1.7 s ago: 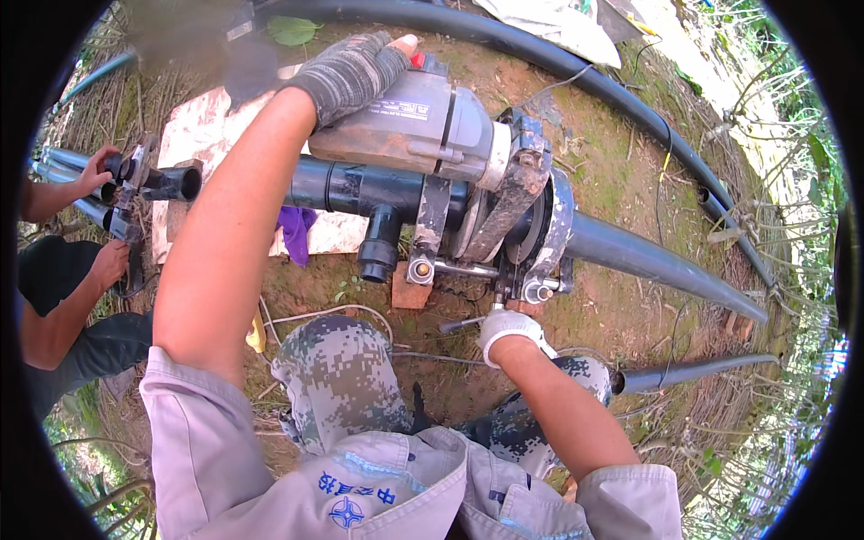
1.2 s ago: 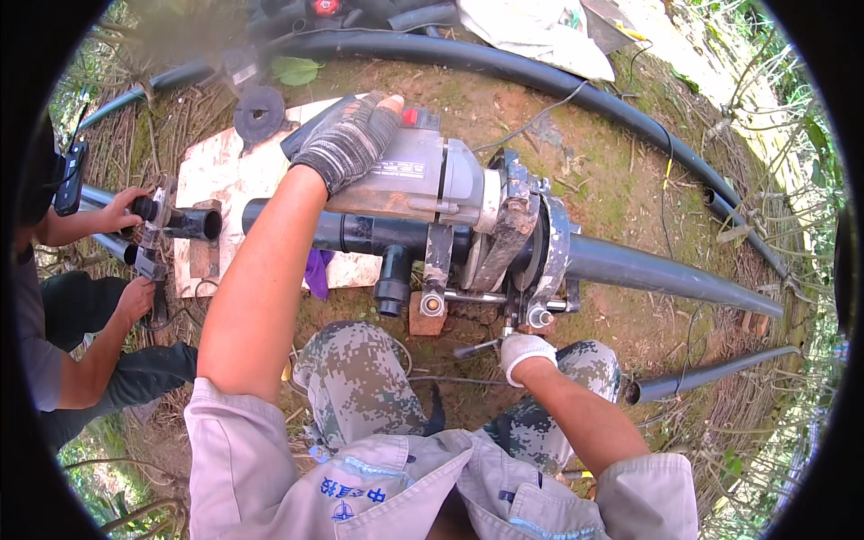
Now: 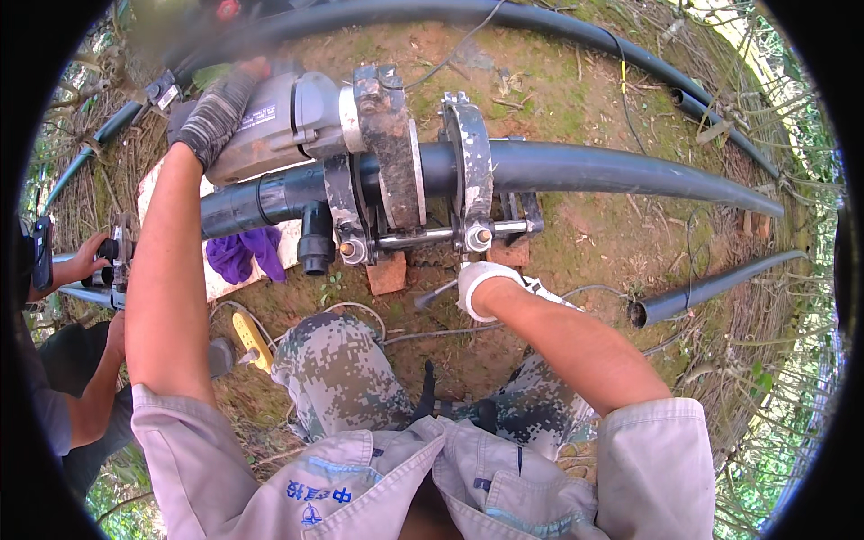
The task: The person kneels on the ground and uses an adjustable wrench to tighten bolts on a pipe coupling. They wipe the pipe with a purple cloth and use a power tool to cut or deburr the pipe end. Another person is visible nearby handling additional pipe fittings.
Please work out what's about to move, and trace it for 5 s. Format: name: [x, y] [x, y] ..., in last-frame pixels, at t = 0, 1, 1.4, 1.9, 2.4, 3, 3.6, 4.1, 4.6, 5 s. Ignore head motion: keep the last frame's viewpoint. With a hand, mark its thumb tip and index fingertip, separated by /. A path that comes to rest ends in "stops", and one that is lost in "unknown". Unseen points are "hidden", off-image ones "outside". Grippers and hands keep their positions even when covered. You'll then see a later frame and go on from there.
grey electric pipe facing tool: [331, 128] [328, 126] [321, 127] [322, 130] [363, 119] [362, 119] [334, 128] [337, 131] [334, 131] [348, 116]
long black plastic pipe: [607, 171] [595, 171] [585, 171] [590, 167] [607, 173] [612, 171] [610, 180] [602, 175] [613, 177] [597, 179]
paint-chipped sliding pipe clamp: [474, 173] [478, 171] [472, 173] [476, 169] [517, 169] [513, 170] [476, 173] [471, 167] [486, 171] [490, 165]
left hand: [267, 53]/[268, 72] [257, 59]/[249, 72] [246, 59]/[241, 78] [249, 61]/[247, 75] [282, 58]/[273, 64] [269, 60]/[275, 73] [257, 66]/[261, 70] [260, 64]/[261, 76] [266, 64]/[266, 74] [255, 66]/[239, 70]
right hand: [478, 300]/[474, 293] [486, 299]/[489, 289] [486, 298]/[489, 289] [490, 298]/[492, 288] [502, 294]/[506, 284] [494, 290]/[502, 287] [487, 294]/[494, 290] [478, 290]/[485, 288] [422, 287]/[432, 283] [427, 320]/[438, 301]

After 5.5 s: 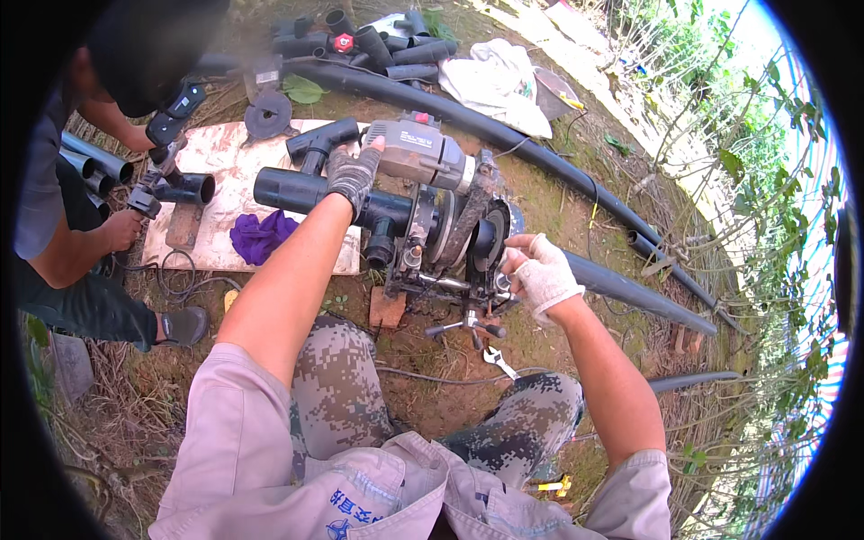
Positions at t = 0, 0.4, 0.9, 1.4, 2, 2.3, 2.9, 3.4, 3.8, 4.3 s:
grey electric pipe facing tool: [443, 169] [440, 174] [390, 202] [389, 221] [479, 134] [521, 184] [522, 207] [534, 193] stops
left hand: [380, 139]/[343, 143] [372, 127]/[373, 146] [340, 140]/[354, 153] [343, 136]/[354, 149] [409, 72]/[407, 105] [405, 150]/[380, 148] [337, 148]/[317, 145] [399, 137]/[384, 131] [412, 164]/[406, 158] [438, 293]/[455, 282]
right hand: [507, 254]/[506, 248] [513, 159]/[514, 161] [464, 185]/[443, 174] [434, 172]/[446, 178] [522, 100]/[537, 96] [548, 164]/[552, 158] [553, 194]/[560, 192] [560, 199]/[567, 191] [583, 187]/[586, 178] [553, 289]/[555, 282]

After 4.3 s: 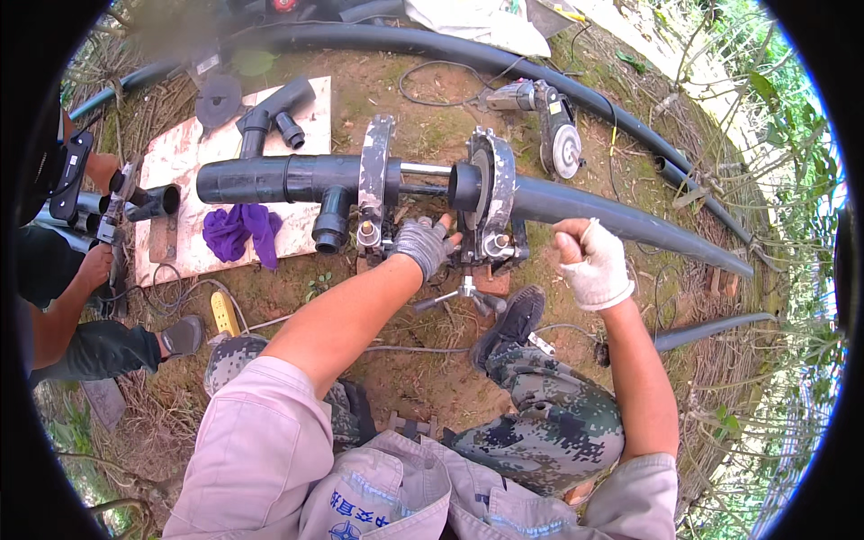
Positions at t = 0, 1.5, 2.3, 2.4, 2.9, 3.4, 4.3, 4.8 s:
three-spoke metal feed handle: [466, 292] [466, 292] [461, 288] [464, 292] [466, 301] [462, 299] [446, 289] [433, 295]
long black plastic pipe: [614, 219] [614, 219] [614, 219] [614, 219] [578, 208] [580, 212] [577, 211] [561, 210]
paint-chipped sliding pipe clamp: [498, 189] [498, 189] [498, 189] [498, 189] [500, 181] [496, 178] [469, 185] [449, 185]
left hand: [431, 250]/[451, 234] outside [420, 322]/[410, 310] [426, 320]/[415, 310] [441, 325]/[427, 327] [437, 323]/[431, 309] [495, 307]/[476, 299] [431, 287]/[403, 287]
right hand: [556, 243]/[559, 233] [665, 406]/[676, 391] [484, 312]/[488, 297] [485, 317]/[491, 306] [485, 331]/[493, 329] [492, 321]/[498, 319] [400, 299]/[389, 304] [463, 291]/[457, 307]

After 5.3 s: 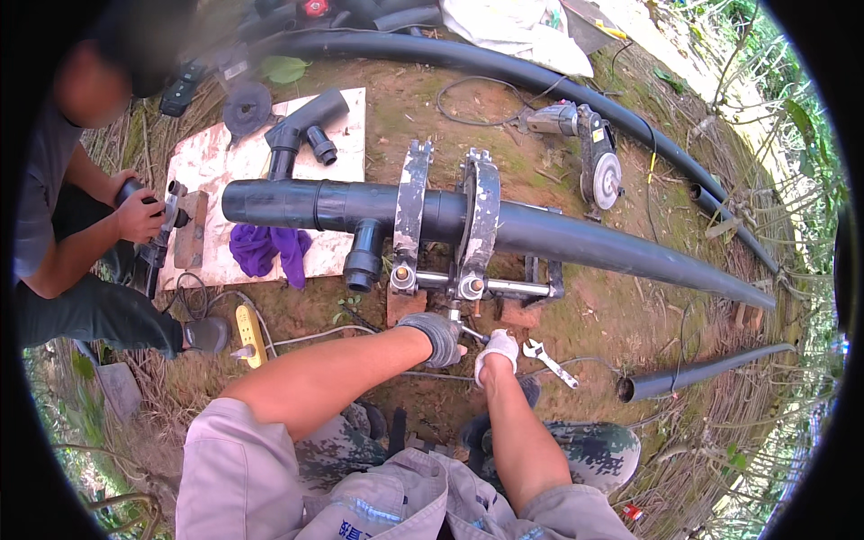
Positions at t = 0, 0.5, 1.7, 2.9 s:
long black plastic pipe: [594, 246] [604, 252] [575, 246] [584, 250]
left hand: [466, 353]/[443, 339] [463, 348]/[448, 330] [452, 341]/[437, 328] [558, 316]/[550, 287]
right hand: [495, 331]/[495, 333] [526, 322]/[528, 328] [670, 259]/[653, 256] [679, 258]/[658, 255]

